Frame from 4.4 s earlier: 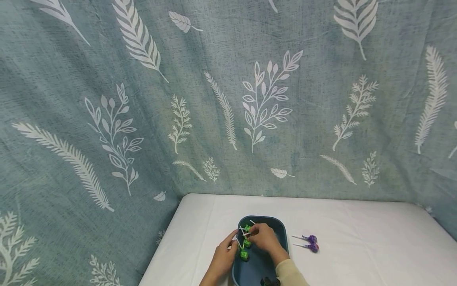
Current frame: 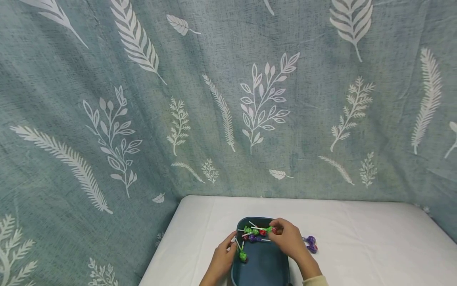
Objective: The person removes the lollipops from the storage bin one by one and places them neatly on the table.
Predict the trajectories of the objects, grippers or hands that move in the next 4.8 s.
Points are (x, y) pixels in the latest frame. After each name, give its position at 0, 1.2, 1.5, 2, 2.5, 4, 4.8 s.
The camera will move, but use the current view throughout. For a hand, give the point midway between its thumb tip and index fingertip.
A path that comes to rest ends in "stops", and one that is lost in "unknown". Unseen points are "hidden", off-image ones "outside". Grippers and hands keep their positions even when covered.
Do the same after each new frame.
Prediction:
green lollipop: (270, 230) (302, 236) (306, 239) (308, 243) (311, 250) (314, 256) (313, 258)
right hand: (273, 227) (305, 233) (308, 235) (311, 239) (315, 245) (318, 253) (308, 236)

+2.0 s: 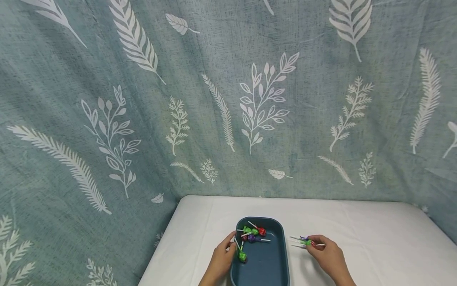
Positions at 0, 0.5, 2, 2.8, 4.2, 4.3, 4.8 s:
green lollipop: (308, 243) (311, 249) (313, 256) stops
right hand: (310, 239) (315, 244) (317, 253) (307, 236) (260, 226) stops

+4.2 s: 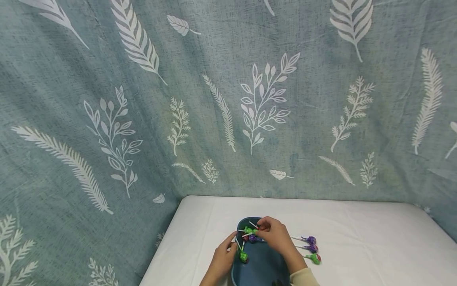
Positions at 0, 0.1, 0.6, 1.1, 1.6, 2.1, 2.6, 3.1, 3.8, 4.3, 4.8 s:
green lollipop: (243, 257) (243, 257) (243, 257) (243, 257) (243, 257) (243, 257) (243, 257) (243, 255) (252, 242) (255, 238) (257, 235)
right hand: (261, 226) (260, 226) (258, 226) (255, 228) (251, 232) (249, 243) (250, 250) (250, 254) (256, 241) (259, 235) (260, 232)

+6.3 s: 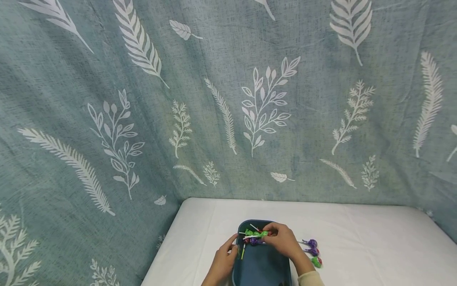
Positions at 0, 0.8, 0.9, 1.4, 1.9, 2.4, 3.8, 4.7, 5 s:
green lollipop: (264, 234) (270, 233) (270, 233) (273, 234) (274, 235) (276, 235) (295, 240) (302, 244) (306, 246)
right hand: (266, 232) (272, 231) (272, 231) (274, 232) (276, 232) (278, 232) (294, 237) (302, 240) (306, 241)

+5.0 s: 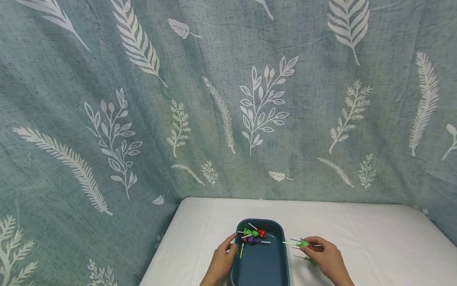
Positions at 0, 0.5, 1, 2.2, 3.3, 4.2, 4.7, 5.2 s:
green lollipop: (304, 244) (311, 251) (315, 261) (316, 266) stops
right hand: (304, 240) (309, 246) (315, 258) (317, 264) (310, 241) (277, 225) (270, 224) (268, 225)

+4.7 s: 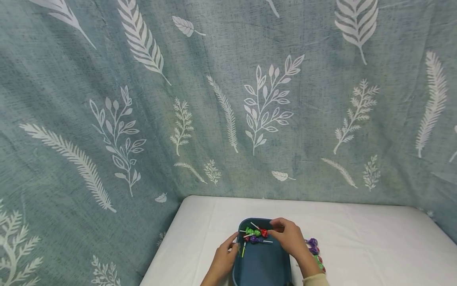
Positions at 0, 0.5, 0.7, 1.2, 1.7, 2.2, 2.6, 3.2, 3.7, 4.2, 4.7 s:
red lollipop: (264, 233) (264, 233) (264, 233) (264, 233) (263, 231) (263, 230) (261, 231) (260, 231) (259, 229) (260, 226) (263, 223)

